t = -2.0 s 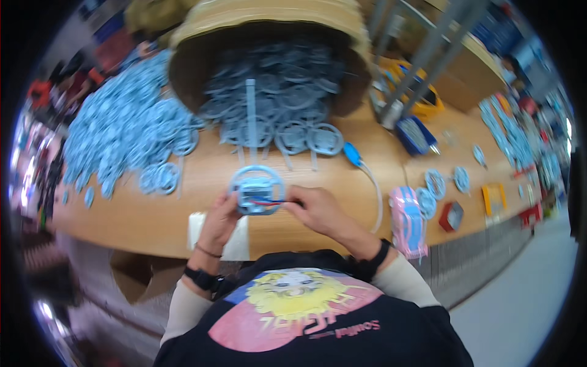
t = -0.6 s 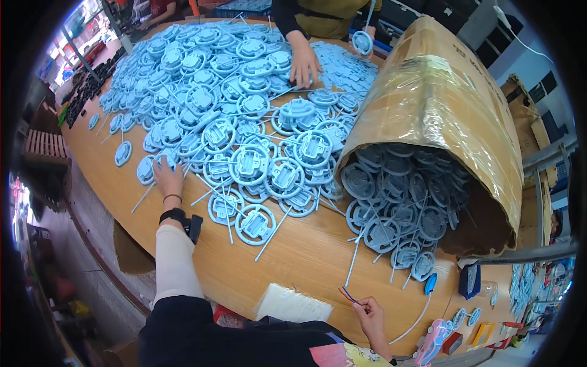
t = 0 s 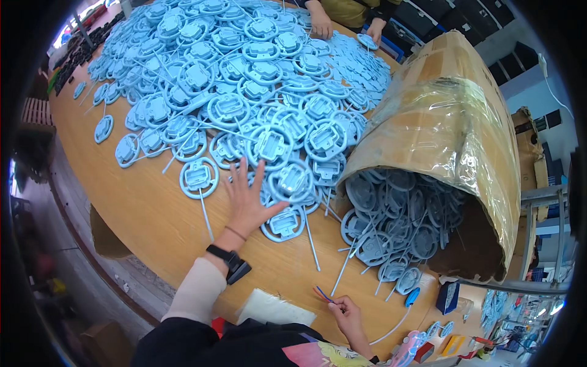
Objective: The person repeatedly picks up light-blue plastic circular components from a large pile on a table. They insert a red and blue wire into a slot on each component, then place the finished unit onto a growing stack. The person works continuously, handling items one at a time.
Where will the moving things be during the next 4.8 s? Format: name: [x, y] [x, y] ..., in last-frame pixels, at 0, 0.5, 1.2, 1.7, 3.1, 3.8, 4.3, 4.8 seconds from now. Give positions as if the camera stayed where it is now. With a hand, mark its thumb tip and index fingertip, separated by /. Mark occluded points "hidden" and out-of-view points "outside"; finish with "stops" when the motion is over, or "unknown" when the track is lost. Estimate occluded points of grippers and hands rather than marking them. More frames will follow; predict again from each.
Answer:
red and blue test wires: [326, 296] [326, 296] [333, 305] [378, 330] [376, 317] [371, 332] [350, 331] [329, 317]
light-blue wheel-shaped remote: hidden hidden [369, 244] [369, 241] [358, 277] [357, 299] [333, 296] [257, 125]
light-blue wheel-shaped remote: [283, 221] [305, 156] [282, 179] stops
left hand: [284, 203]/[259, 163] [305, 121]/[288, 92] [270, 152]/[251, 132] [380, 273]/[393, 260] [361, 281]/[360, 280] [361, 307]/[363, 303] [342, 303]/[349, 301] [241, 152]/[261, 148]
right hand: [330, 305]/[333, 304] [330, 306]/[333, 305] [337, 317]/[340, 316] [376, 342]/[378, 340] [379, 327]/[381, 325] [374, 340]/[377, 338] [352, 338]/[355, 334] [334, 327]/[336, 325]

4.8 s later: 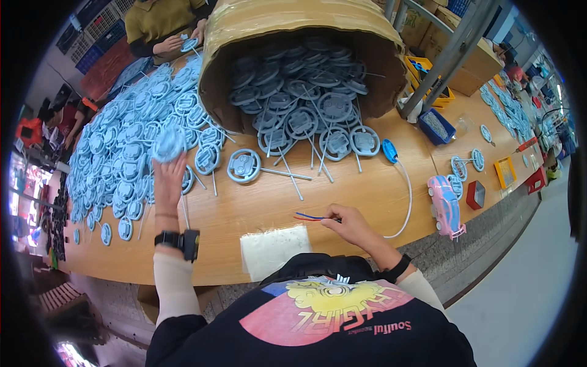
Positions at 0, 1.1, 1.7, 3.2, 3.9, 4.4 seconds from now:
red and blue test wires: [310, 217] [329, 214] [327, 215] [321, 202] [328, 202] [334, 202]
light-blue wheel-shaped remote: [244, 165] [314, 206] [316, 206] hidden hidden hidden
light-blue wheel-shaped remote: [276, 139] [276, 139] [276, 139] [281, 180] [310, 221] [325, 195]
left hand: [162, 159]/[173, 150] [296, 197]/[300, 197] [296, 195]/[308, 197] [273, 194]/[266, 176] [290, 205]/[292, 206] [301, 194]/[304, 187]
right hand: [323, 223]/[327, 222] [342, 218]/[346, 214] [343, 219]/[346, 215] [331, 210]/[336, 206] [337, 210]/[339, 205] [350, 206]/[354, 203]

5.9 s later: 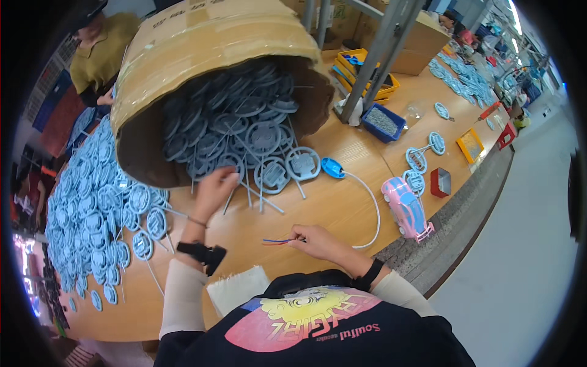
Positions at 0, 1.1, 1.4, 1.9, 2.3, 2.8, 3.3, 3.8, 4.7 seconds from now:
red and blue test wires: [279, 241] [287, 230] [290, 227] [302, 228] [295, 231] [289, 242] [274, 253] [278, 241] [296, 232]
light-blue wheel-shaped remote: [228, 169] [249, 150] [233, 160] [274, 215] [271, 232] [277, 236] [263, 248] [118, 207] hidden
light-blue wheel-shaped remote: [272, 174] [272, 174] [272, 174] [272, 174] [272, 174] [272, 174] [272, 174] [272, 174] [277, 238]
left hand: [235, 177]/[232, 169] [232, 145]/[236, 139] [218, 167]/[217, 152] [249, 210]/[252, 206] [249, 225]/[250, 219] [249, 234]/[257, 223] [236, 241]/[252, 235] [114, 219]/[123, 205] [269, 229]/[267, 214]
right hand: [290, 244]/[295, 241] [294, 227]/[298, 221] [302, 233]/[305, 226] [315, 234]/[318, 230] [312, 236]/[316, 232] [304, 244]/[307, 239] [290, 256]/[293, 250] [295, 243]/[299, 239] [309, 234]/[313, 231]

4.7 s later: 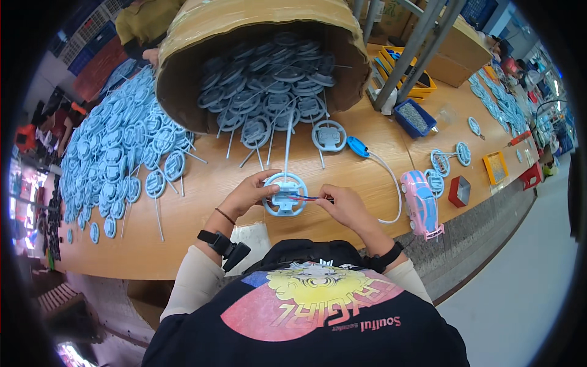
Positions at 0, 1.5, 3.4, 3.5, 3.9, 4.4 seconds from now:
red and blue test wires: [305, 197] [272, 215] [291, 201] [292, 201] [282, 206] [283, 208]
light-blue wheel-shaped remote: [285, 194] [257, 209] hidden hidden hidden hidden
light-blue wheel-shaped remote: [256, 131] [256, 131] [279, 189] [279, 190] [270, 196] [178, 209]
left hand: [279, 187]/[281, 175] [237, 201]/[253, 200] [260, 182]/[269, 182] [260, 183]/[269, 182] [250, 185]/[269, 186] [164, 199]/[174, 194]
right hand: [318, 201]/[323, 200] [286, 220]/[291, 216] [306, 208]/[310, 204] [306, 208]/[310, 204] [299, 212]/[304, 209] [299, 214]/[303, 211]

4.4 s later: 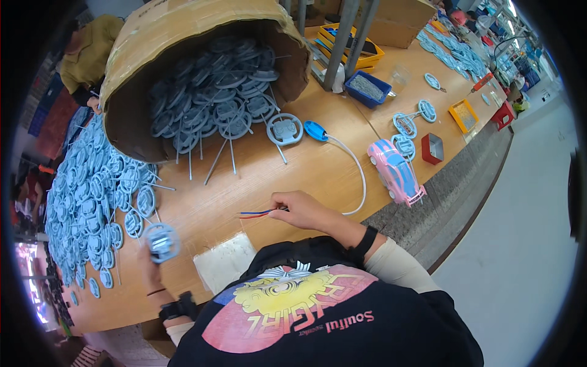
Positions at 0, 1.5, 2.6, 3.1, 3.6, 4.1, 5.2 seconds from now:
red and blue test wires: [256, 214] [267, 205] [269, 209] [253, 223] [253, 220] [262, 208] [267, 206]
light-blue wheel-shaped remote: [284, 129] [233, 193] [254, 202] [240, 218] [118, 233] hidden hidden
light-blue wheel-shaped remote: hidden hidden hidden hidden hidden [188, 138] [192, 154]
left hand: [145, 237]/[153, 229] [220, 191]/[225, 186] [230, 200]/[239, 194] [218, 212]/[236, 207] [110, 237]/[114, 229] [216, 157]/[194, 135] [204, 216]/[199, 183]
right hand: [273, 216]/[276, 211] [282, 208]/[286, 204] [284, 211]/[289, 206] [268, 223]/[272, 217] [267, 220]/[271, 215] [275, 211]/[280, 207] [281, 210]/[285, 204]

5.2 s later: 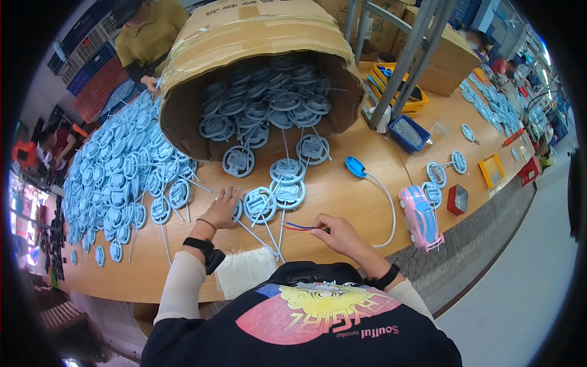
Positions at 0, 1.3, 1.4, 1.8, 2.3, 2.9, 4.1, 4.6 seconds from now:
red and blue test wires: [300, 227] [290, 236] [289, 237] [282, 239] [270, 241] [259, 247] [261, 241] [276, 236]
light-blue wheel-shaped remote: [231, 208] [278, 225] [277, 227] [271, 231] [259, 234] [251, 236] hidden hidden
left hand: [234, 221]/[237, 189] [258, 221]/[267, 219] [257, 222]/[266, 220] [250, 218]/[272, 220] [240, 222]/[261, 223] [231, 226]/[250, 226] [156, 180]/[167, 170] [261, 205]/[258, 186]
right hand: [313, 233]/[317, 229] [305, 241]/[310, 237] [304, 241]/[310, 237] [298, 243]/[302, 239] [286, 244]/[292, 240] [272, 252]/[278, 249] [274, 247]/[280, 244] [286, 244]/[290, 242]

